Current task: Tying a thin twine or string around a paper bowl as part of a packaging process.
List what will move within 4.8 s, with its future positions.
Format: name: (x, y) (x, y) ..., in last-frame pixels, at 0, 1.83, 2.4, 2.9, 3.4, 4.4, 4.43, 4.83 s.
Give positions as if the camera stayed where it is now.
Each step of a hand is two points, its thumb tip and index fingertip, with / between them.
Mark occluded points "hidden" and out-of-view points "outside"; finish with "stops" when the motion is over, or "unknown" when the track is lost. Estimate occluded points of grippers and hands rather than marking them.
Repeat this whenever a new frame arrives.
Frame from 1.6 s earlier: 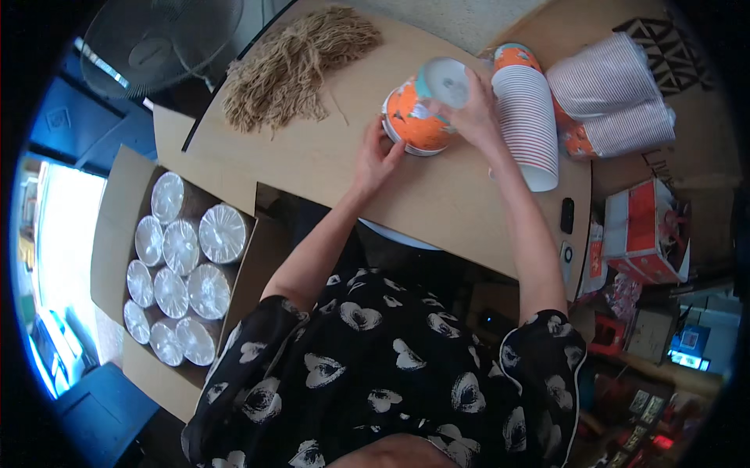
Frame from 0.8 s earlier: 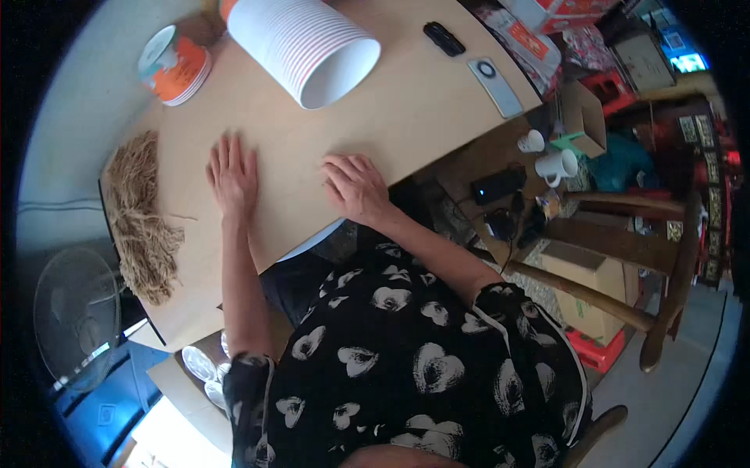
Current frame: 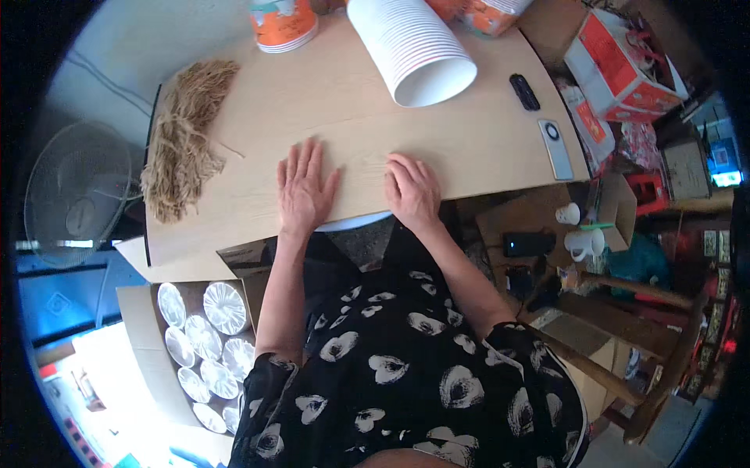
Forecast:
left hand: (334, 173)/(316, 144) (358, 260)/(354, 255) (362, 262)/(354, 262) (364, 260)/(357, 257) stops
right hand: (390, 175)/(391, 166) (635, 441)/(632, 406) (387, 330)/(378, 331) (374, 251)/(369, 246) (371, 253)/(370, 250) (366, 256)/(367, 253) stops

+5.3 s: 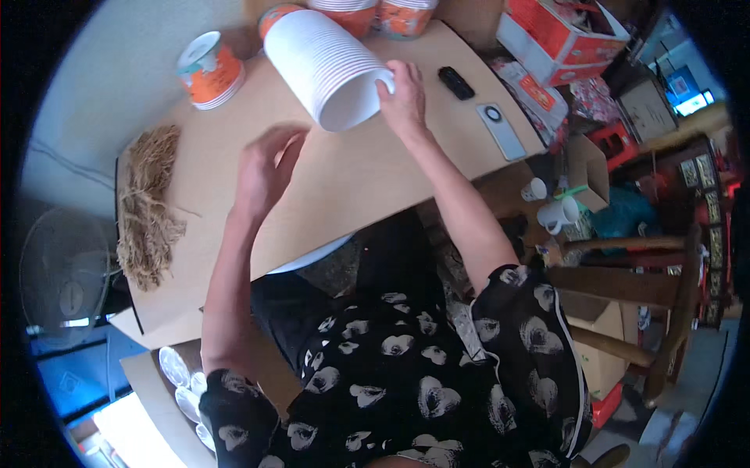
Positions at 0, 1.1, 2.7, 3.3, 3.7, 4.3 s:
orange paper bowl with white interior: (355, 99) (349, 103) (253, 170) stops
thin strand of tan twine: (185, 211) (185, 211) (198, 211) (193, 210) (228, 225) (313, 258)
left hand: (301, 141)/(304, 130) (352, 80)/(351, 67) (192, 217)/(194, 217) (195, 215)/(192, 212) (274, 256)/(278, 251) (298, 239)/(302, 224)
right hand: (379, 82)/(388, 66) (384, 79)/(387, 75) (301, 170)/(315, 189) (299, 252)/(309, 259) (293, 213)/(273, 206) (323, 235)/(319, 238)

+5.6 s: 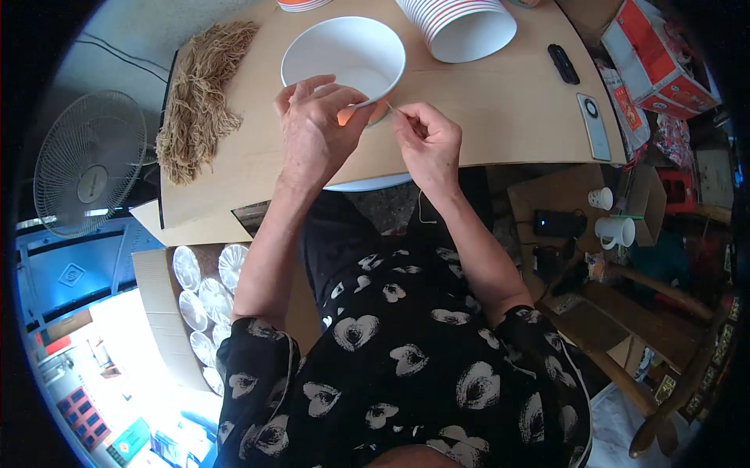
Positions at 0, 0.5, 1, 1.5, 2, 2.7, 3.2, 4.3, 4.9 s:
orange paper bowl with white interior: (343, 67) (344, 68) (342, 67) (335, 64) (334, 83) stops
thin strand of tan twine: (412, 135) (407, 126) (405, 102) (413, 79) (448, 67) (441, 77) (438, 93) (423, 75) (418, 92)
left hand: (374, 108)/(361, 99) (366, 91)/(373, 83) (383, 81)/(382, 78) (378, 99)/(398, 60) (428, 59)/(433, 89) (414, 83)/(424, 85) (412, 98)/(417, 88) (391, 80)/(397, 74) (399, 91)/(406, 83)
right hand: (392, 115)/(393, 119) (384, 104)/(385, 107) (395, 89)/(396, 80) (437, 67)/(427, 64) (451, 62)/(440, 55) (460, 66)/(455, 66) (433, 71)/(429, 70) (447, 82)/(444, 70) (421, 98)/(424, 92)

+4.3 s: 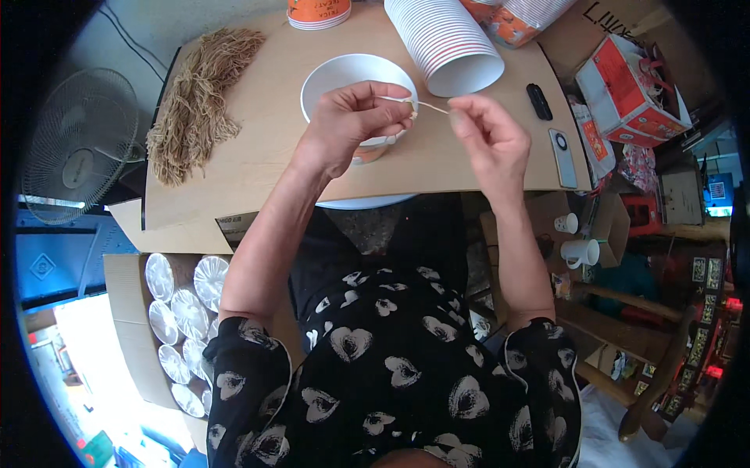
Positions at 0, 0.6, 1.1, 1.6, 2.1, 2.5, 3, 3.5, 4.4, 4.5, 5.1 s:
thin strand of tan twine: (429, 106) (422, 121) (420, 119) (424, 126) (423, 131) (421, 132) (421, 127) (433, 129) (440, 135) (442, 135) (452, 129)
left hand: (402, 107)/(406, 103) (407, 119)/(411, 111) (413, 125)/(413, 117) (414, 126)/(416, 122) (414, 131)/(412, 127) (411, 137)/(409, 132) (414, 128)/(411, 128) (415, 130)/(413, 129) (404, 137)/(421, 102) (404, 138)/(421, 100) (406, 128)/(419, 102)
right hand: (449, 115)/(448, 104) (425, 126)/(428, 121) (427, 120)/(423, 123) (443, 114)/(431, 121) (428, 125)/(421, 125) (422, 130)/(422, 132) (430, 121)/(420, 122) (441, 114)/(429, 120) (434, 118)/(427, 119) (434, 118)/(428, 120) (466, 138)/(459, 138)

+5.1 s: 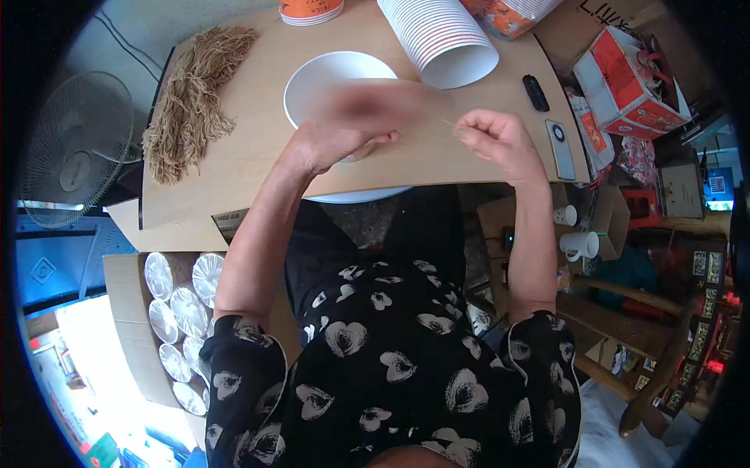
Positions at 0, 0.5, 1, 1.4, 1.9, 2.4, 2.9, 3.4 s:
orange paper bowl with white interior: (343, 99) (344, 103) (340, 103) (340, 103) (337, 88) (345, 88) (345, 88) (329, 92)
thin strand of tan twine: (445, 121) (433, 98) (438, 83) (427, 103) (410, 84) (393, 67) (380, 109) (374, 94)
left hand: (398, 120)/(411, 94) (356, 157)/(354, 140) (427, 109)/(425, 89) (405, 127)/(402, 119) (320, 126)/(322, 116) (385, 143)/(387, 143) (358, 183)/(359, 179) (323, 130)/(321, 122)
right hand: (460, 129)/(453, 130) (476, 74)/(463, 79) (453, 73)/(442, 78) (564, 48)/(537, 33) (516, 50)/(496, 45) (423, 71)/(416, 68) (382, 181)/(378, 176) (397, 128)/(400, 121)

